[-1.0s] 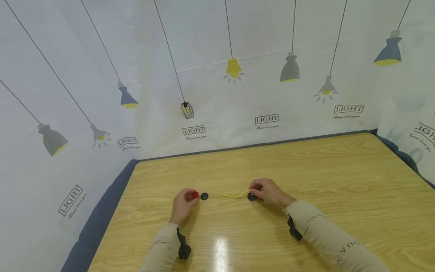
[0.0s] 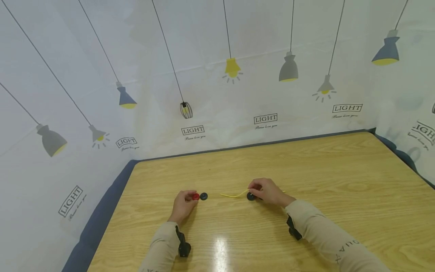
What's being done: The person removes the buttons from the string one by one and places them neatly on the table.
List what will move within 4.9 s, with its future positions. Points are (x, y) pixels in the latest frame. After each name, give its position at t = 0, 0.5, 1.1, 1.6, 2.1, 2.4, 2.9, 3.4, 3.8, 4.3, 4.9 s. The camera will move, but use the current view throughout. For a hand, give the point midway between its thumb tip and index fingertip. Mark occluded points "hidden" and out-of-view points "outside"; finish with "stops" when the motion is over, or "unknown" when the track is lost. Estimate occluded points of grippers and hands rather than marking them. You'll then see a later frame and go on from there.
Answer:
yellow string: (237, 196) (236, 196) (243, 191) (244, 190) (243, 191) (243, 192) (245, 190) (246, 191) stops
left hand: (199, 194) (204, 186) (240, 187) (243, 189) (240, 187) (238, 189) (245, 189) (246, 190) (244, 190) (243, 189) (241, 190)

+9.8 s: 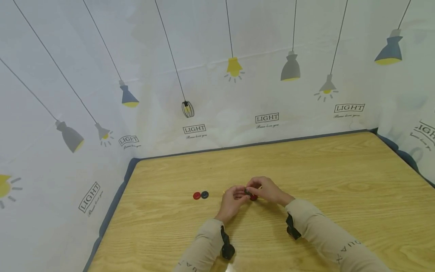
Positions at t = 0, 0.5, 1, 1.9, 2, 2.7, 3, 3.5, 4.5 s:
black button: (247, 191) (244, 191) (234, 190) (209, 191) (206, 191) (186, 196) (187, 196) (188, 196) hidden
left hand: (247, 189) (243, 189) (235, 187) (212, 189) (209, 189) (191, 193) (191, 193) (191, 193) (200, 184)
right hand: (246, 187) (249, 186) (252, 186) stops

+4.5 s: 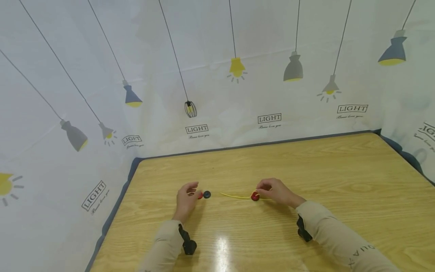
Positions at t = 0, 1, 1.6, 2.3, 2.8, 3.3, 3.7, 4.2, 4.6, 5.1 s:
yellow string: (240, 197) (253, 189) (251, 190) (252, 193) (250, 204) (249, 206) stops
left hand: (202, 184) (252, 188) (247, 185) (251, 189) (254, 190) (250, 190) (249, 191) stops

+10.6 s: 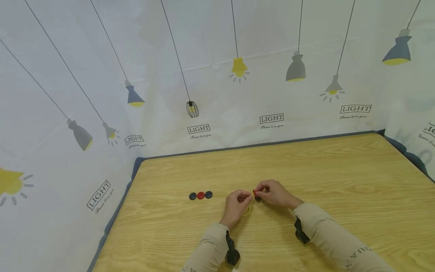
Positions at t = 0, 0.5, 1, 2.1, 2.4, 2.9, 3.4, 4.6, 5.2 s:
red button: (255, 193) (253, 193) (255, 192) (239, 190) (230, 188) (214, 189) (200, 190) (184, 196) hidden
yellow string: (249, 207) (250, 209) (250, 208) (249, 190) (246, 190) (240, 190) (238, 191) (237, 197) (236, 196)
left hand: (251, 192) (253, 190) (255, 189) (240, 187) (232, 185) (217, 185) (203, 188) (189, 193) (193, 185)

